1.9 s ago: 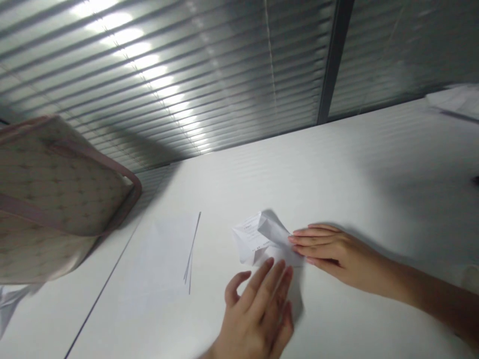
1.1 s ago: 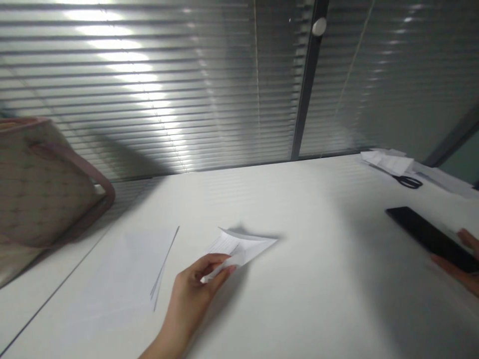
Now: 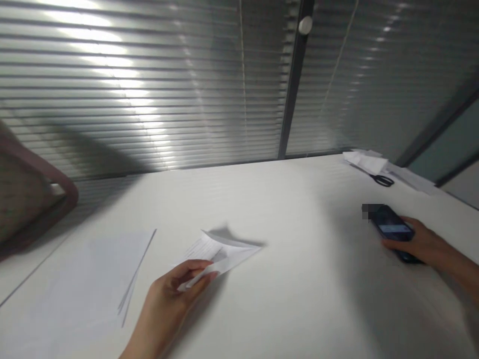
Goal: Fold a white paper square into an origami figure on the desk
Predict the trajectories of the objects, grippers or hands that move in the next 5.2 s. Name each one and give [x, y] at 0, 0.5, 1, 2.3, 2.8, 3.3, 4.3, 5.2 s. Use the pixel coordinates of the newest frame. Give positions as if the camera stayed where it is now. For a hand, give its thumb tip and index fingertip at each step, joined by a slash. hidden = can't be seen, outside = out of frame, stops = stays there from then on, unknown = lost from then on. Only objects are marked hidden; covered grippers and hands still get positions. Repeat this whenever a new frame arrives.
white origami paper: [220, 254] [221, 253] [222, 252] [223, 258] [222, 258] [222, 259] [231, 268] [247, 284]
black smartphone: hidden [400, 231] [404, 233] hidden [400, 242] [387, 251] stops
left hand: [215, 274]/[211, 270] [218, 270]/[210, 267] [217, 269]/[210, 267] [217, 277]/[212, 272] [214, 280]/[210, 273] [214, 280]/[209, 273] [224, 293]/[225, 289] [228, 298]/[222, 298]

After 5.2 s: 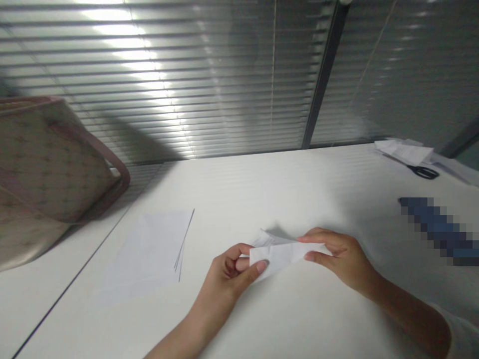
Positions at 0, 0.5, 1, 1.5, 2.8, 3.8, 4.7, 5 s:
white origami paper: [283, 253] [276, 273] [276, 282] [281, 235] [287, 251] [280, 248] [280, 263] [282, 258]
left hand: [270, 261]/[261, 263] [259, 240]/[247, 235] [264, 247]/[262, 235] [243, 227]/[239, 204] [273, 258]/[236, 213] [264, 257]/[256, 241] [282, 275]/[275, 259] [283, 269]/[275, 255]
right hand: [304, 256]/[297, 243] [308, 244]/[305, 232] [303, 256]/[289, 233] [302, 237]/[294, 215] [299, 246]/[294, 218] [293, 259]/[292, 214] [296, 278]/[288, 246] [296, 262]/[291, 260]

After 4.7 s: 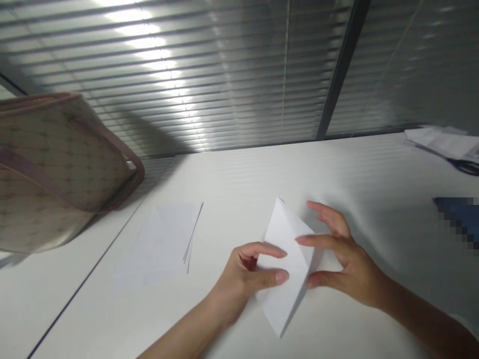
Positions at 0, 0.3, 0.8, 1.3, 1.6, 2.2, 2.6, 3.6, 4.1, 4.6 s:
white origami paper: [288, 265] [290, 260] [288, 261] [285, 271] [287, 250] [281, 243] [288, 235] [288, 253] [289, 260] [290, 236]
left hand: [290, 279]/[282, 261] [291, 272]/[283, 256] [288, 272]/[278, 246] [299, 306]/[280, 246] [276, 264]/[279, 254] [266, 245]/[248, 226] [277, 271]/[266, 239] [275, 256]/[262, 239] [300, 317]/[276, 242] [279, 264]/[261, 236]
right hand: [305, 281]/[298, 248] [306, 265]/[300, 263] [307, 262]/[298, 259] [306, 253]/[301, 256] [306, 250]/[303, 256] [308, 242]/[317, 208] [311, 235]/[302, 233] [309, 244]/[319, 202] [307, 237]/[316, 211] [315, 243]/[317, 202]

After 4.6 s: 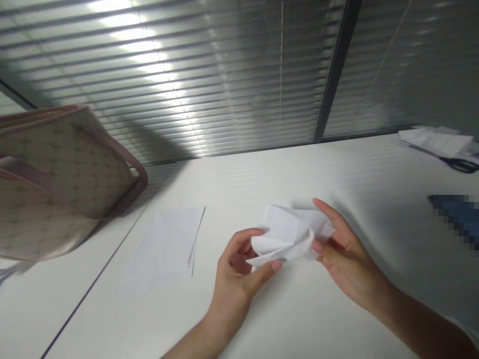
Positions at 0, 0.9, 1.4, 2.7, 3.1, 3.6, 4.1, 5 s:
white origami paper: [290, 235] [291, 244] [304, 274] [279, 250] [280, 259] [290, 277] [288, 257] [280, 245]
left hand: [281, 263]/[263, 236] [275, 259]/[271, 242] [280, 284]/[305, 276] [267, 246]/[252, 258] [275, 246]/[270, 237] [284, 250]/[277, 264] [289, 255]/[281, 264] [282, 249]/[272, 261]
right hand: [314, 241]/[315, 202] [316, 249]/[310, 236] [304, 279]/[290, 223] [300, 249]/[298, 252] [298, 246]/[291, 235] [289, 255]/[298, 267] [291, 245]/[301, 256] [295, 243]/[300, 255]

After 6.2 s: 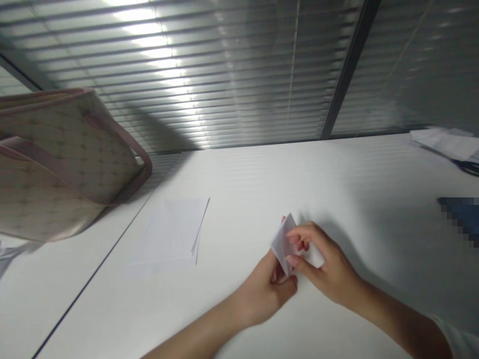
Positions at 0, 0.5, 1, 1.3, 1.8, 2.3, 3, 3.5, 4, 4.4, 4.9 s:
white origami paper: [285, 244] [285, 246] [288, 257] [294, 248] [297, 251] [301, 254] [289, 233] [294, 228] stops
left hand: [303, 282]/[303, 255] [295, 278]/[301, 235] [289, 245]/[284, 227] [291, 248]/[283, 231] [296, 269]/[291, 233] [299, 282]/[295, 238] [288, 252]/[275, 220] [286, 246]/[279, 222] [291, 249]/[285, 226] [292, 250]/[285, 224] [291, 251]/[290, 231]
right hand: [290, 257]/[290, 242] [296, 261]/[291, 235] [309, 251]/[286, 250] [310, 249]/[291, 243] [314, 247]/[300, 249] [317, 247]/[307, 245] [298, 264]/[302, 242] [302, 246]/[298, 250] [298, 244]/[292, 247] [295, 244]/[293, 246] [301, 235]/[304, 235]

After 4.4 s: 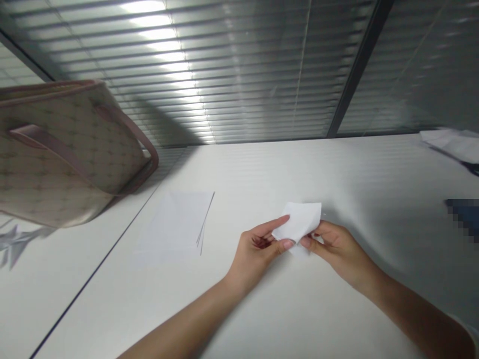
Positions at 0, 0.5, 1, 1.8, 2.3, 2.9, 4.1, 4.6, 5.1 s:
white origami paper: [301, 223] [298, 222] [303, 232] [298, 241] [299, 250] [311, 262] [297, 245] [297, 245] [297, 251]
left hand: [296, 243]/[289, 219] [295, 244]/[294, 225] [296, 252]/[303, 234] [294, 251]/[299, 235] [294, 249]/[300, 245] [298, 248]/[300, 232] [297, 244]/[281, 223] [305, 246]/[297, 268] [302, 245]/[299, 241]
right hand: [298, 238]/[296, 240] [304, 230]/[307, 230] [312, 236]/[305, 233] [313, 243]/[312, 244] [310, 250]/[305, 250] [326, 225]/[315, 226] [307, 236]/[295, 225] [307, 235]/[296, 225] [313, 242]/[288, 237]

